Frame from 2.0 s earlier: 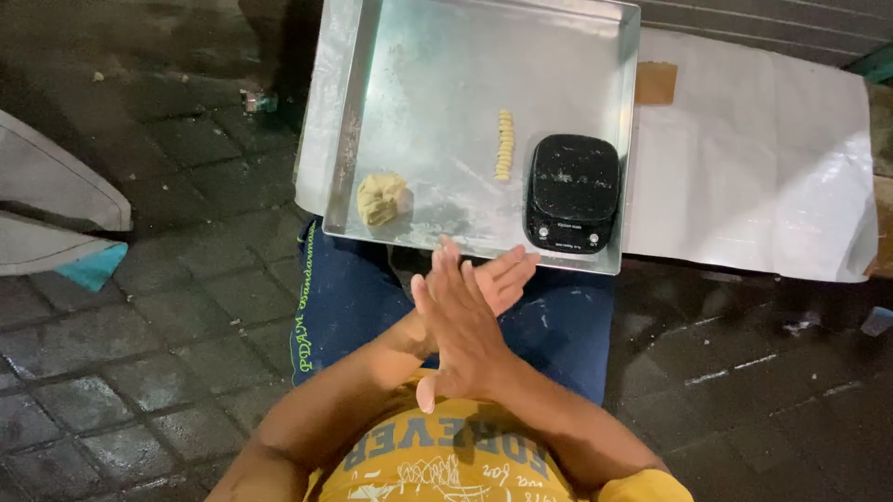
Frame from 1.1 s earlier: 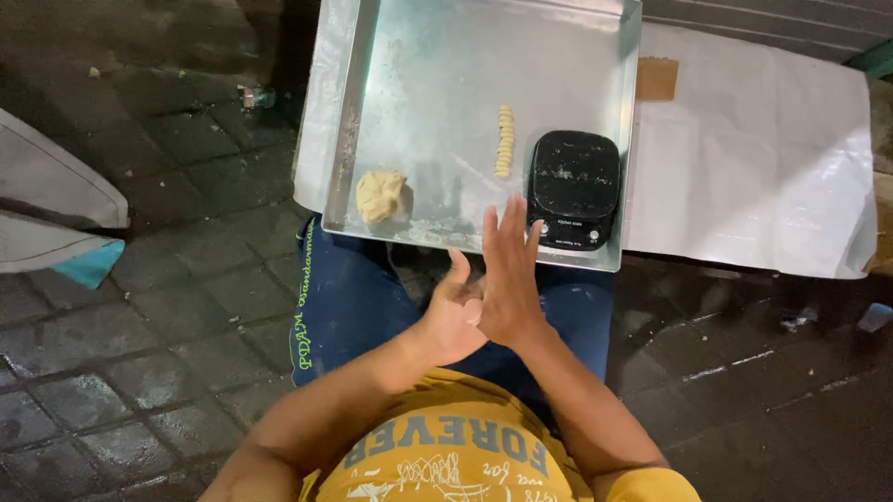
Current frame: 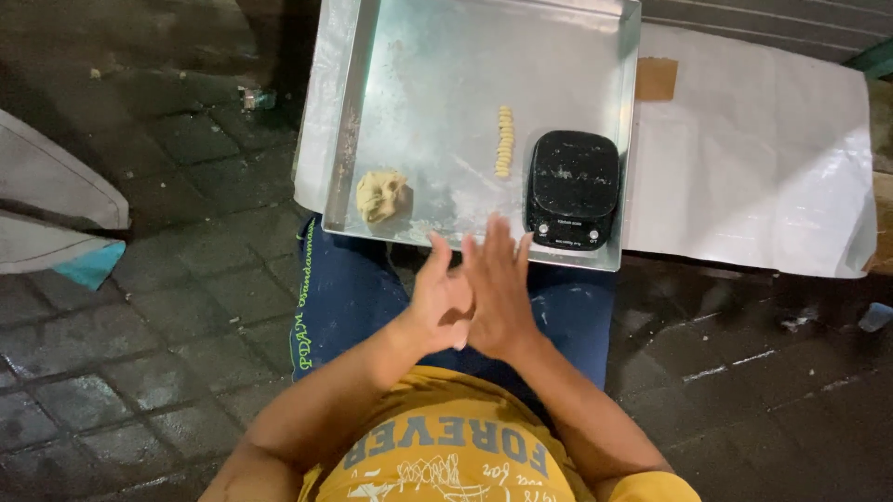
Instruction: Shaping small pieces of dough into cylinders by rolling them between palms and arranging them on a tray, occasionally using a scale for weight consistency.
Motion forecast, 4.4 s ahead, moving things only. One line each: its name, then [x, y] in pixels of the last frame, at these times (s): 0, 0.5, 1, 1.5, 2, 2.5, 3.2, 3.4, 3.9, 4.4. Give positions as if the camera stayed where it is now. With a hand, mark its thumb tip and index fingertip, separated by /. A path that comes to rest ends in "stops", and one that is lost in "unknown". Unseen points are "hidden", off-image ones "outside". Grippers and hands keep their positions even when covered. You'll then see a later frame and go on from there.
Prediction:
left hand: [432, 233]/[514, 254] [431, 228]/[498, 224] [463, 251]/[505, 250] [424, 376]/[437, 257] [462, 250]/[513, 239] [450, 270]/[496, 241] [455, 257]/[510, 247] [450, 294]/[476, 256] [406, 377]/[412, 275] [447, 337]/[418, 256]
right hand: [448, 342]/[466, 236] [426, 384]/[441, 265] [410, 397]/[412, 285] [428, 352]/[446, 250] [448, 316]/[478, 219] [439, 338]/[460, 240] [437, 315]/[456, 227] [397, 395]/[407, 272] [415, 377]/[422, 269] [427, 344]/[444, 236]

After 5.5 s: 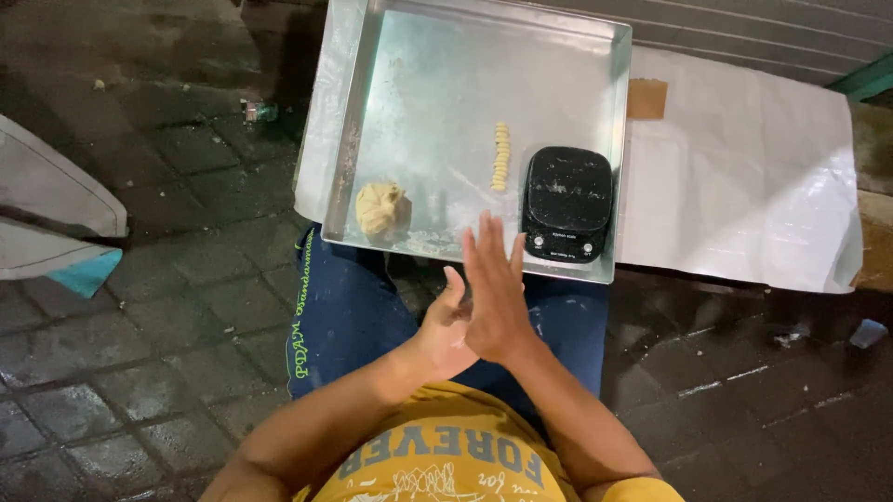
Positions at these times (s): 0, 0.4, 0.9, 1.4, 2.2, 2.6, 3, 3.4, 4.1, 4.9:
left hand: [439, 261]/[516, 274] [415, 234]/[484, 249] [433, 375]/[435, 266] [437, 250]/[512, 259] [425, 349]/[439, 254] [432, 249]/[502, 253] [423, 239]/[498, 242] [457, 259]/[510, 265] [440, 264]/[498, 254] [421, 243]/[492, 244]
right hand: [450, 324]/[468, 231] [428, 387]/[435, 276] [424, 357]/[440, 255] [449, 402]/[432, 286] [419, 377]/[439, 265] [429, 344]/[461, 260] [419, 407]/[420, 295] [420, 362]/[445, 250] [409, 407]/[418, 276] [434, 388]/[444, 274]

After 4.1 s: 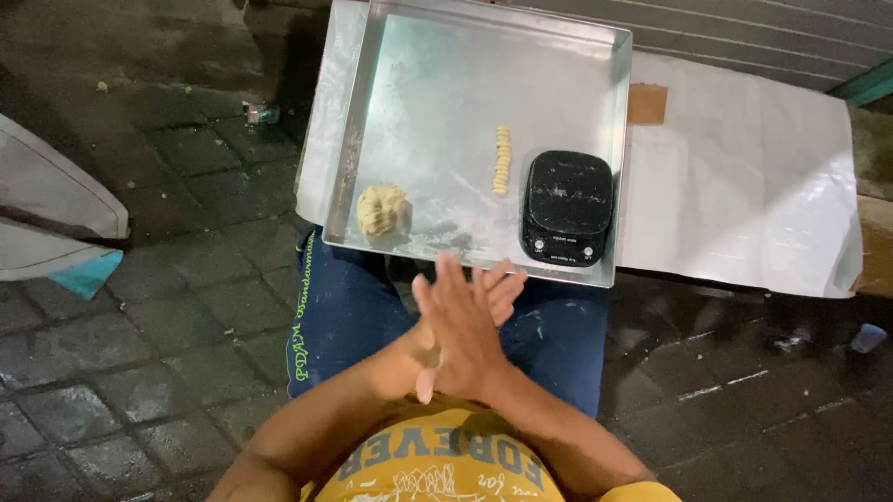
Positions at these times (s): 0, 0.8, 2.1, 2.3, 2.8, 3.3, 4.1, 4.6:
small dough piece: hidden hidden [469, 290] [457, 273] [457, 281] [476, 242] [498, 199] [499, 198]
left hand: [440, 265]/[499, 254] [422, 244]/[493, 245] [432, 243]/[501, 245] [421, 218]/[494, 221] [440, 228]/[494, 234] [432, 218]/[416, 187] [417, 226]/[392, 187] [400, 217]/[386, 192]
right hand: [410, 407]/[418, 277] [435, 389]/[445, 275] [490, 238]/[499, 197] [568, 256]/[548, 193] [452, 288]/[452, 273] [491, 226]/[496, 226] [490, 197]/[501, 203] [447, 279]/[451, 266]

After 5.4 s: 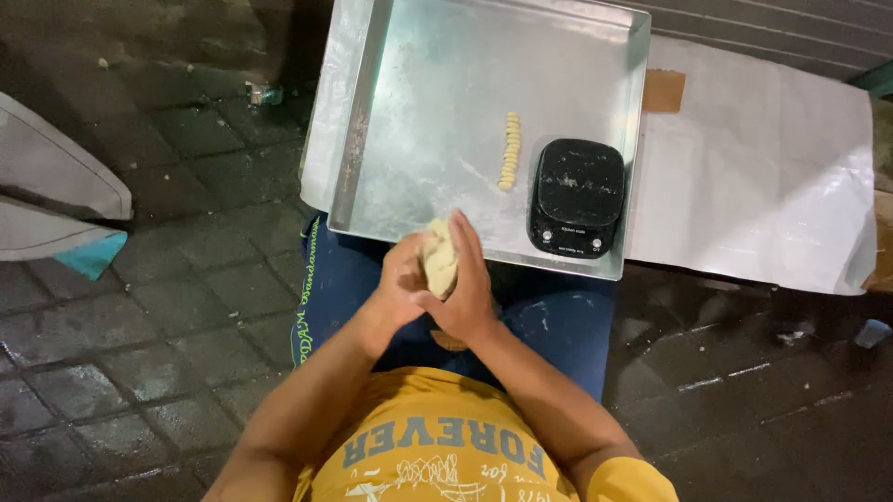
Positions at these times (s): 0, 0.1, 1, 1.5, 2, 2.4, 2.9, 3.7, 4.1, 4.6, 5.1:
large lump of dough: [440, 258] [441, 260] [448, 261] [436, 268] [433, 272] [431, 274] [396, 230] [394, 199] stops
small dough piece: hidden hidden hidden hidden hidden [454, 255] [475, 247] [486, 252] [490, 251] [484, 250] [482, 246]
left hand: [423, 238]/[434, 236] [412, 231]/[452, 240] [469, 270]/[465, 224] [421, 219]/[432, 244] [424, 219]/[424, 215] [427, 225]/[437, 245] [391, 197]/[396, 194] [407, 187]/[397, 197] [409, 191]/[398, 201] [407, 190]/[398, 198] [425, 196]/[410, 178]
right hand: [416, 292]/[451, 220] [407, 280]/[440, 225] [508, 226]/[488, 198] [496, 248]/[471, 206] [442, 269]/[443, 247] [453, 255]/[451, 254] [477, 255]/[476, 234] [481, 256]/[479, 244] [499, 245]/[485, 255] [483, 254]/[489, 243] [486, 249]/[487, 240]

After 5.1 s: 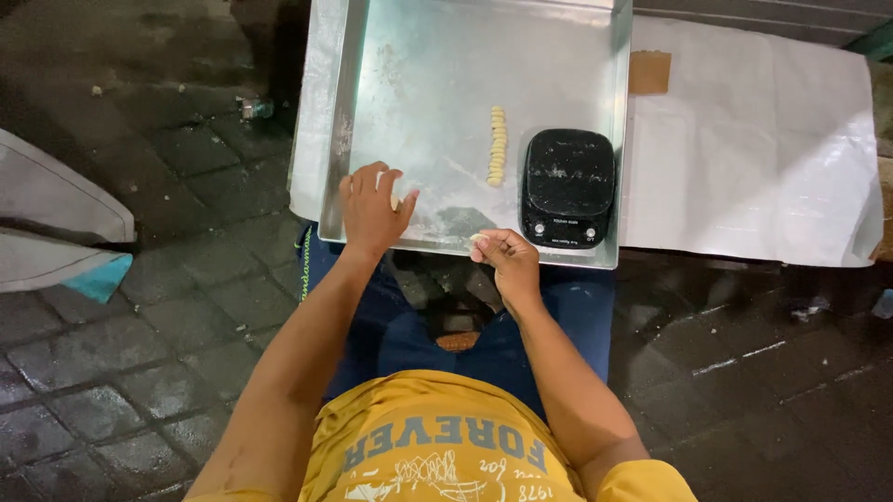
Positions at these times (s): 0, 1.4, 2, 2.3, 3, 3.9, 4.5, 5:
small dough piece: [477, 238] [525, 211] [564, 145] [564, 145] [560, 157] [465, 276] stops
left hand: [415, 192]/[398, 174] [396, 188]/[394, 190] [396, 197]/[396, 192] [400, 192]/[395, 193] [402, 188]/[400, 186] [464, 275]/[471, 266] [467, 271]/[468, 263] [460, 266]/[459, 265]
right hand: [481, 241]/[482, 233] [524, 217]/[522, 208] [603, 183]/[602, 171] [588, 167]/[589, 158] [558, 159]/[559, 162] [465, 273]/[465, 279] stops

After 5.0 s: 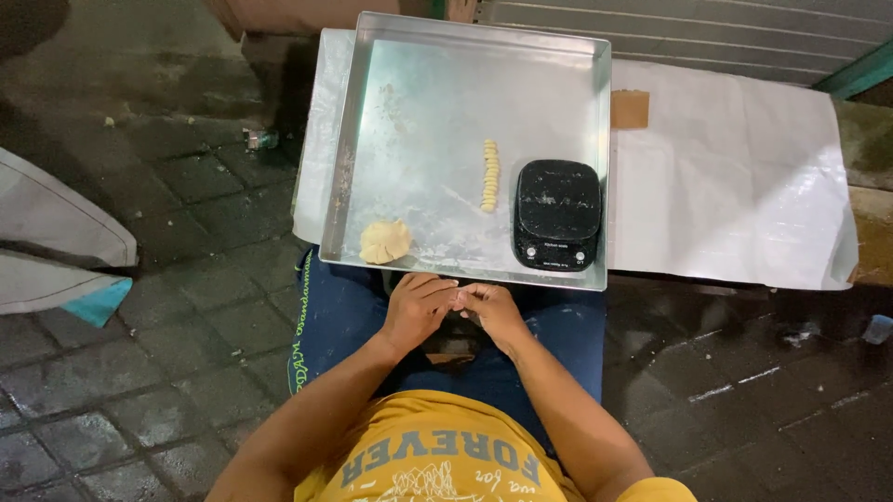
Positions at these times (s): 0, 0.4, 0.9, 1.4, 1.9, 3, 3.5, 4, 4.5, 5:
left hand: [455, 290]/[454, 289] [459, 294]/[458, 290] [421, 256]/[445, 244] [395, 255]/[461, 253] [413, 257]/[485, 262] [443, 272]/[488, 261] [446, 273]/[497, 272] [444, 262]/[483, 263] [442, 267]/[491, 264] [451, 274]/[513, 276]
right hand: [456, 293]/[456, 299] [456, 297]/[456, 298] [427, 322]/[433, 275] [416, 341]/[432, 269] [423, 342]/[445, 246] [415, 337]/[447, 246] [414, 350]/[430, 259] [415, 372]/[435, 259] [413, 368]/[434, 255] [417, 358]/[438, 260]

